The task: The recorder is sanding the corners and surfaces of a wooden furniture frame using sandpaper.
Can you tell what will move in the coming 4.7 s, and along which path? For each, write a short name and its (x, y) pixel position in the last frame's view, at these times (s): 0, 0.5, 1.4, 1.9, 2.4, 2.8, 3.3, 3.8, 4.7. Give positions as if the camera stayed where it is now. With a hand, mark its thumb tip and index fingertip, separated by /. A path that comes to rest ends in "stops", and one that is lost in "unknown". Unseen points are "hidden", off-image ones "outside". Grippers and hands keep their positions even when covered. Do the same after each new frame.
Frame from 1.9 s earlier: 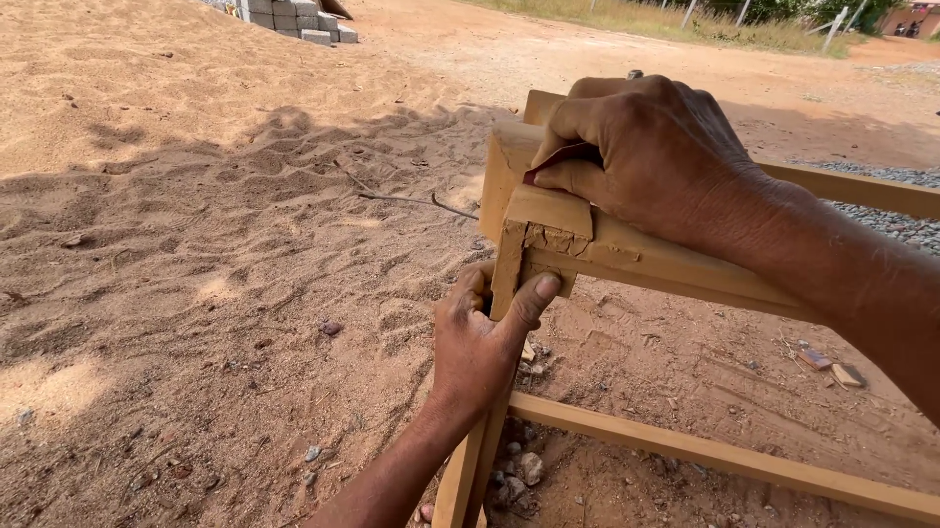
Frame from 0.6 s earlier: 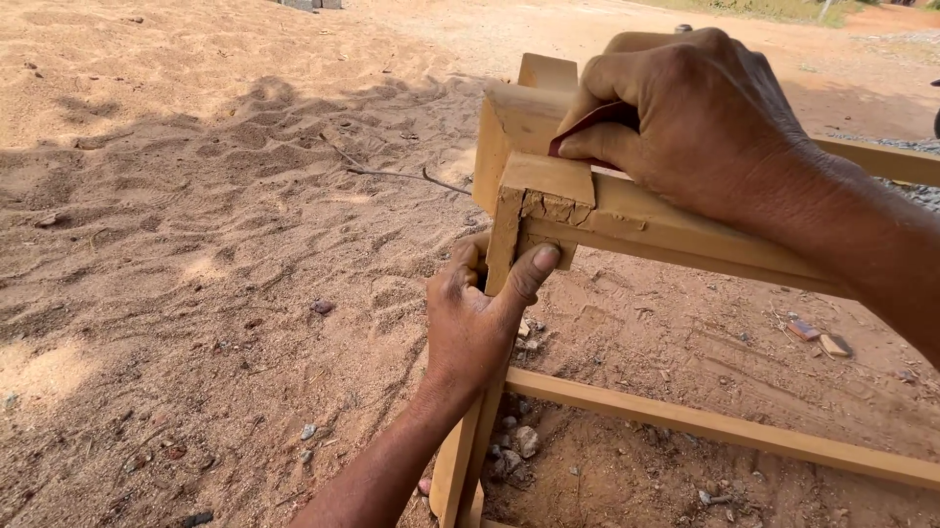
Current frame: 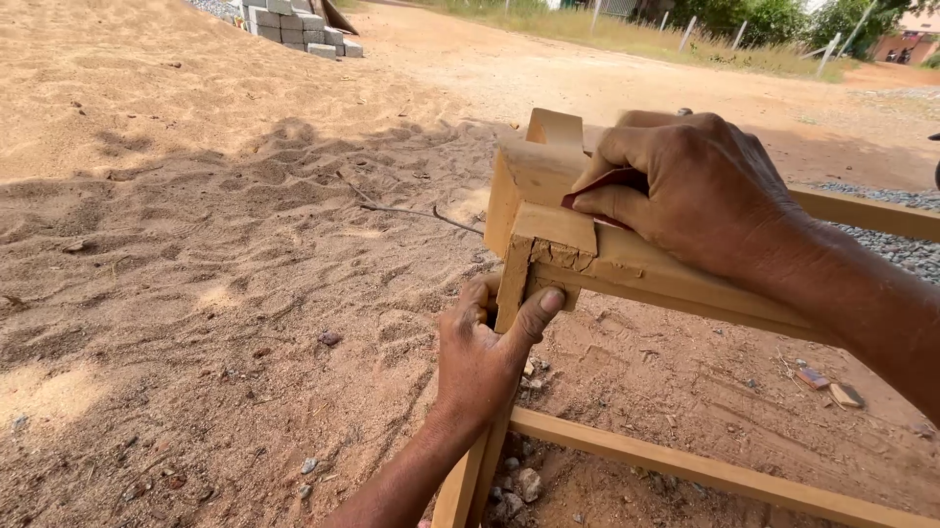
dark red sandpaper: (611, 180) (636, 54) (784, 177) (788, 174) (792, 177) (781, 178) (773, 173) (625, 112) (623, 62)
left hand: (556, 301)/(525, 293) (540, 294)/(489, 268) (434, 236)/(413, 185) (569, 270)/(564, 190) (578, 216)/(597, 191) (563, 175)/(567, 107) (548, 195)/(545, 136) (541, 188)/(532, 132) (603, 78)/(590, 56)
right hand: (578, 208)/(596, 195) (579, 48)/(598, 22) (768, 144)/(795, 142) (762, 163)/(780, 162) (763, 169)/(777, 171) (755, 171)/(777, 177) (742, 181)/(755, 173) (627, 128)/(644, 86) (682, 96)/(653, 72)

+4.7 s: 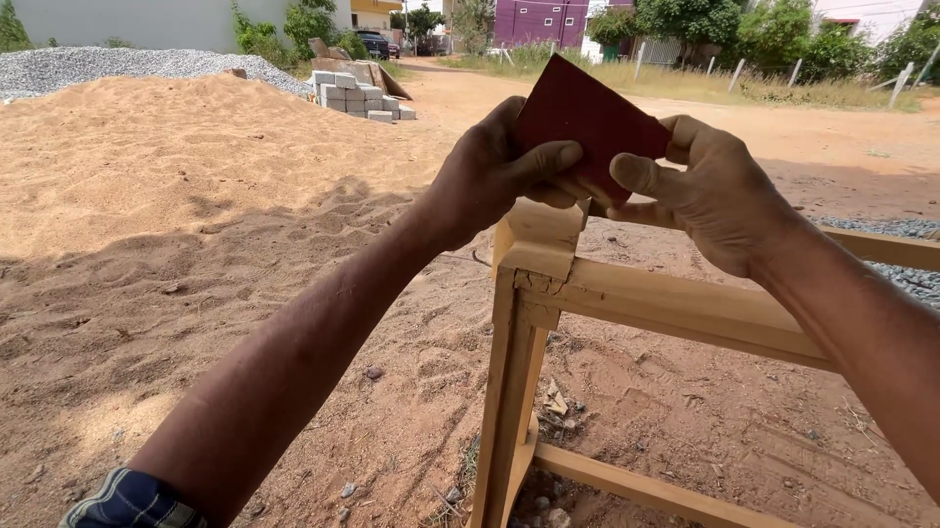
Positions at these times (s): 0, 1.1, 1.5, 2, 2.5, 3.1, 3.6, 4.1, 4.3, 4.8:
dark red sandpaper: (590, 129) (625, 214) (631, 231) (632, 238) (651, 236) (607, 230) (604, 235) (605, 238) (641, 246) (651, 225)
left hand: (567, 146)/(563, 125) (568, 244)/(546, 221) (574, 248)/(547, 228) (571, 251)/(544, 233) (583, 256)/(558, 233) (546, 250)/(530, 228) (546, 253)/(531, 231) (550, 256)/(535, 233) (573, 261)/(557, 235) (576, 254)/(551, 225)
right hand: (639, 157)/(628, 133) (643, 244)/(645, 218) (634, 259)/(649, 227) (633, 269)/(645, 241) (647, 269)/(662, 242) (628, 269)/(635, 239) (619, 273)/(633, 248) (627, 279)/(634, 255) (642, 283)/(660, 264) (670, 277)/(681, 261)

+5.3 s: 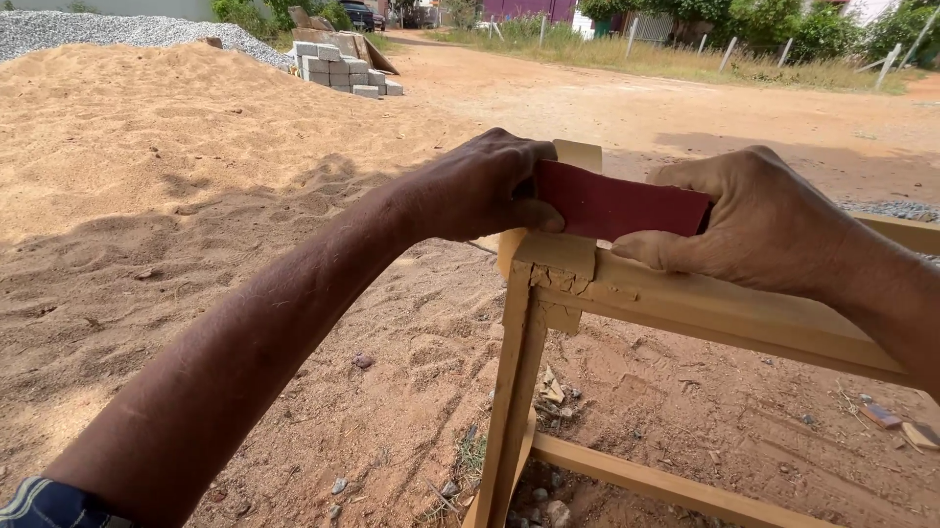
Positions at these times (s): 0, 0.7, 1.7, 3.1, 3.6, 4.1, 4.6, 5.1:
dark red sandpaper: (620, 205) (656, 209) (688, 215) (637, 209) (617, 201) (673, 210) (667, 159) (710, 189)
left hand: (562, 222)/(551, 191) (580, 227)/(562, 197) (599, 228)/(585, 198) (559, 224)/(542, 190) (546, 223)/(532, 182) (597, 229)/(579, 191) (599, 177)/(571, 163) (516, 288)/(545, 231)
right hand: (628, 254)/(639, 228) (658, 245)/(676, 237) (689, 249)/(694, 241) (647, 244)/(659, 231) (630, 244)/(638, 225) (682, 248)/(690, 234) (675, 184)/(697, 139) (704, 210)/(729, 180)

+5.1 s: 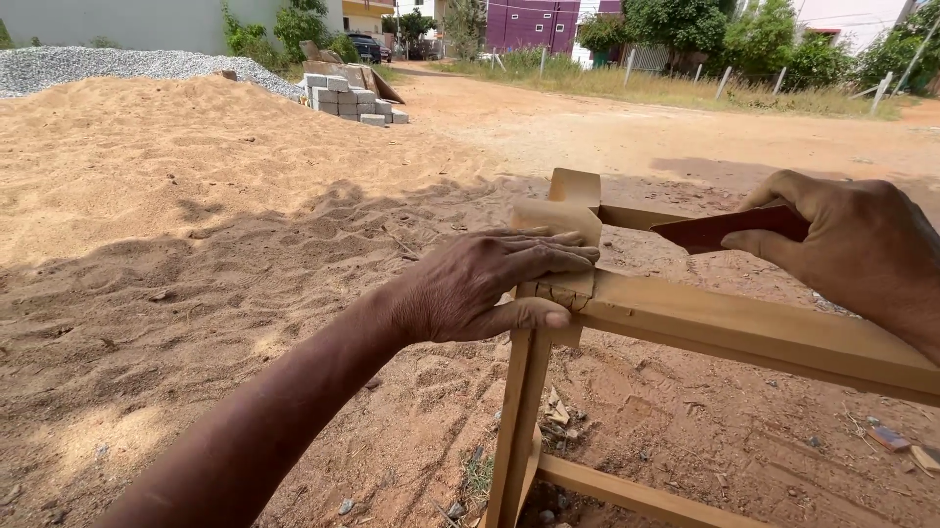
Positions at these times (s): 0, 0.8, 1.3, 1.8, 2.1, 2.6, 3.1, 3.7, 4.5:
dark red sandpaper: (737, 229) (738, 217) (729, 217) (733, 214) (745, 201) (737, 45) outside (587, 190) (563, 197)
left hand: (555, 319)/(580, 266) (469, 294)/(429, 270) (573, 323)/(584, 255) (570, 299)/(591, 243) (580, 288)/(593, 234) (578, 285)/(561, 256) (601, 319)/(559, 254) (547, 192)/(504, 157) (541, 218)/(513, 192)
right hand: (732, 249)/(756, 221) (738, 237)/(767, 204) (732, 231)/(754, 199) (735, 225)/(758, 195) (735, 213)/(766, 169) (756, 65)/(757, 28) (744, 13)/(745, 33) (620, 198)/(647, 208) (594, 240)/(609, 208)

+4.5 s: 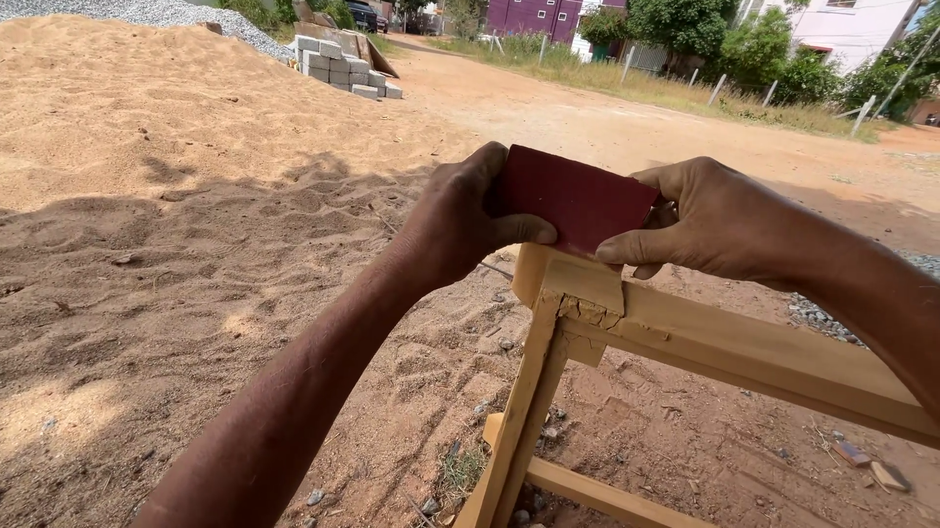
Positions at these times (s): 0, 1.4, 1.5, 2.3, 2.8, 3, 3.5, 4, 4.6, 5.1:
dark red sandpaper: (571, 202) (589, 210) (542, 212) (589, 216) (525, 222) (557, 225) (568, 225) (550, 210) (561, 214) (572, 220)
left hand: (545, 225)/(515, 191) (444, 213)/(416, 230) (467, 244)/(437, 249) (572, 373)/(530, 355) (567, 376)/(543, 371) (563, 377)/(542, 371) (572, 375)/(549, 369) (571, 375)/(543, 360) (567, 368)/(540, 359) (563, 370)/(540, 361)
right hand: (604, 255)/(619, 219) (600, 262)/(602, 224) (582, 259)/(590, 225) (600, 265)/(607, 237) (572, 265)/(591, 244) (585, 265)/(604, 241) (594, 263)/(607, 236) (593, 256)/(606, 233) (591, 256)/(604, 231) (599, 260)/(613, 238)

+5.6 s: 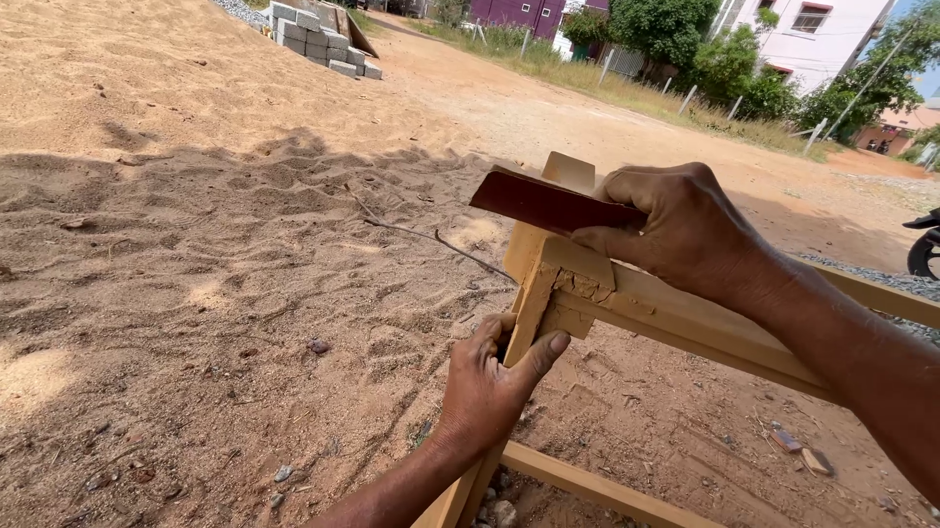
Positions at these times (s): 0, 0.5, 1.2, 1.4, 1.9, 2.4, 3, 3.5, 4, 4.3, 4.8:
dark red sandpaper: (555, 205) (582, 211) (586, 213) (540, 206) (731, 207) (716, 223) (732, 189) (643, 212) (512, 244) (577, 264) (501, 252)
left hand: (560, 348)/(523, 331) (558, 347)/(531, 342) (561, 350)/(533, 345) (560, 351)/(534, 352) (533, 300)/(499, 232) (533, 290)/(507, 237) (586, 332)/(574, 261) (577, 366)/(523, 345) (573, 358)/(523, 333) (574, 359)/(526, 328) (576, 358)/(531, 332)
right hand: (589, 244)/(603, 226) (599, 250)/(613, 229) (601, 253)/(619, 234) (575, 245)/(591, 225) (738, 250)/(769, 221) (733, 267)/(761, 227) (742, 233)/(742, 208) (657, 243)/(628, 211) (593, 284)/(544, 262) (624, 303)/(582, 281) (584, 299)/(543, 273)

